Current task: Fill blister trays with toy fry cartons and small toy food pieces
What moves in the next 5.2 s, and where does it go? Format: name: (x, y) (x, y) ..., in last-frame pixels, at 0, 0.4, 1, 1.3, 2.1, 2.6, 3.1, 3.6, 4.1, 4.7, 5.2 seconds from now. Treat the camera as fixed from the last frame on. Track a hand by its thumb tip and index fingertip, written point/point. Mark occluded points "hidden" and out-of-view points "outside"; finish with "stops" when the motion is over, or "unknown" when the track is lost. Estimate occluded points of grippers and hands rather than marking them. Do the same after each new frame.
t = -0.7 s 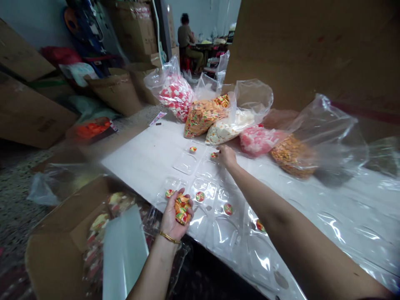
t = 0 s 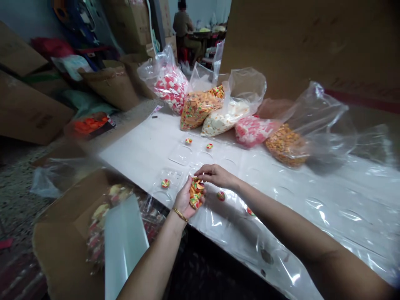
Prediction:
handful of toy pizzas: (196, 193) (204, 199) (200, 200) (202, 199) (223, 203) (225, 206) (235, 199) (249, 211) (254, 218) (276, 224) (295, 234)
round toy pizza: (196, 178) (213, 168) (230, 153) stops
round toy pizza: hidden hidden hidden hidden (232, 187) (258, 161) stops
round toy pizza: hidden hidden hidden hidden hidden hidden hidden (254, 201) (288, 178) stops
left hand: (192, 176)/(199, 180) (208, 184)/(210, 181) (203, 187)/(205, 181) (206, 185)/(207, 179) (228, 186)/(230, 185) (227, 189)/(230, 186) (231, 186)/(239, 185) (247, 196)/(252, 196) (253, 205)/(256, 204) (275, 204)/(282, 208) (316, 230)/(300, 221)
right hand: (197, 178)/(195, 179) (218, 163)/(216, 167) (235, 149)/(231, 150) (233, 158)/(228, 158) (232, 190)/(229, 187) (262, 164)/(257, 163) (249, 206)/(242, 198) (260, 210)/(257, 209) (295, 177)/(289, 175) (285, 214)/(279, 212) (323, 229)/(309, 224)

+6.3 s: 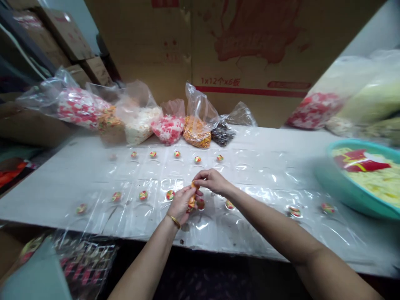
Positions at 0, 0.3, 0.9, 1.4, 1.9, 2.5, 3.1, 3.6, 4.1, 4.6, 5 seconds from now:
handful of toy pizzas: (192, 202) (184, 198) (200, 194) (200, 193) (202, 193) (222, 201) (194, 228) (186, 242) (147, 177) (114, 122) (87, 76)
round toy pizza: (195, 185) (247, 153) (242, 159) stops
round toy pizza: hidden hidden hidden (225, 171) (267, 158) (264, 162) stops
left hand: (197, 186)/(198, 185) (182, 187)/(187, 185) (193, 182)/(199, 181) (201, 186)/(202, 183) (207, 187)/(206, 184) (233, 196)/(229, 196) (199, 220)/(198, 212) (179, 226)/(189, 225) (155, 222)/(170, 221) (127, 188)/(145, 183) (96, 188)/(107, 179)
right hand: (197, 178)/(195, 180) (246, 154)/(243, 154) (228, 168)/(224, 166) (231, 171)/(229, 169) (267, 159)/(265, 156) (225, 189)/(221, 188) unknown

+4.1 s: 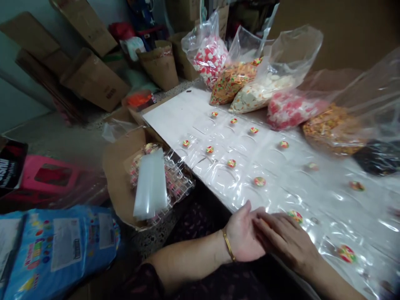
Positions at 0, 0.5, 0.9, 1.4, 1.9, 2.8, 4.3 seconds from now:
handful of toy pizzas: (276, 155) (274, 77) (273, 10) hidden hidden hidden hidden
handful of toy fried eggs: hidden hidden hidden hidden (283, 71) (306, 219) outside
left hand: (247, 199)/(270, 211) (239, 153)/(264, 159) (214, 137)/(226, 135) unknown
right hand: (263, 233)/(256, 221) (249, 176)/(241, 165) (270, 14)/outside unknown

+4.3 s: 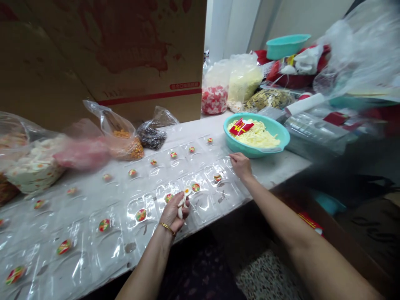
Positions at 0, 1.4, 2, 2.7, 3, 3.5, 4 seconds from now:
handful of toy fried eggs: (183, 203) (172, 214) (177, 213) (151, 229) (152, 232) (150, 239) (124, 257)
toy fried egg: hidden hidden (182, 197) (187, 185) stops
toy fried egg: hidden hidden hidden hidden hidden (152, 225) (158, 195)
left hand: (184, 193)/(183, 194) (175, 204)/(171, 197) (180, 202)/(177, 196) (149, 218)/(154, 212) (151, 222)/(154, 207) (149, 230)/(146, 210) (118, 238)/(124, 231)
right hand: (230, 159)/(226, 158) (209, 168)/(207, 170) (182, 195)/(181, 194) (187, 183)/(187, 186) (182, 186)/(182, 188) (150, 229)/(150, 226) (160, 199)/(158, 203)

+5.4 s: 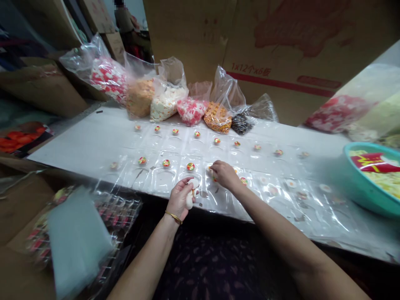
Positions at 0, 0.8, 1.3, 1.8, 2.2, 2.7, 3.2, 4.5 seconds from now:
handful of toy fried eggs: (191, 193) (158, 195) (158, 185) (134, 189) (134, 183) (121, 185) (88, 198) (76, 188)
toy fried egg: hidden hidden (163, 177) (164, 152) (164, 154) hidden hidden (162, 156)
left hand: (197, 183)/(193, 178) (162, 186)/(157, 180) (160, 173)/(153, 172) (134, 177)/(132, 176) (136, 170)/(133, 170) (118, 182)/(116, 175) (90, 192)/(84, 189) (77, 185)/(75, 179)

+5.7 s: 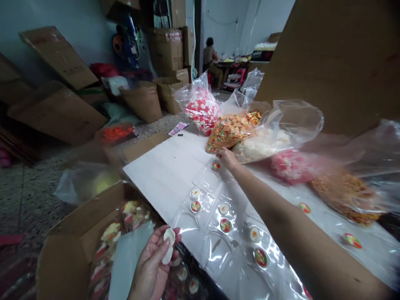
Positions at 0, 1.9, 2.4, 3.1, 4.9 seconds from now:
handful of toy fried eggs: (168, 245) (190, 232) (206, 228) hidden hidden
toy fried egg: hidden hidden (215, 219) (239, 168) (249, 166)
toy fried egg: hidden hidden hidden (204, 227) (274, 176)
left hand: (172, 239)/(167, 227) (192, 222)/(188, 220) (211, 215)/(202, 211) (202, 213)/(202, 208) (203, 219)/(204, 212)
right hand: (219, 157)/(215, 157) (219, 161)/(214, 159) (212, 225)/(206, 221) (244, 171)/(238, 170) unknown

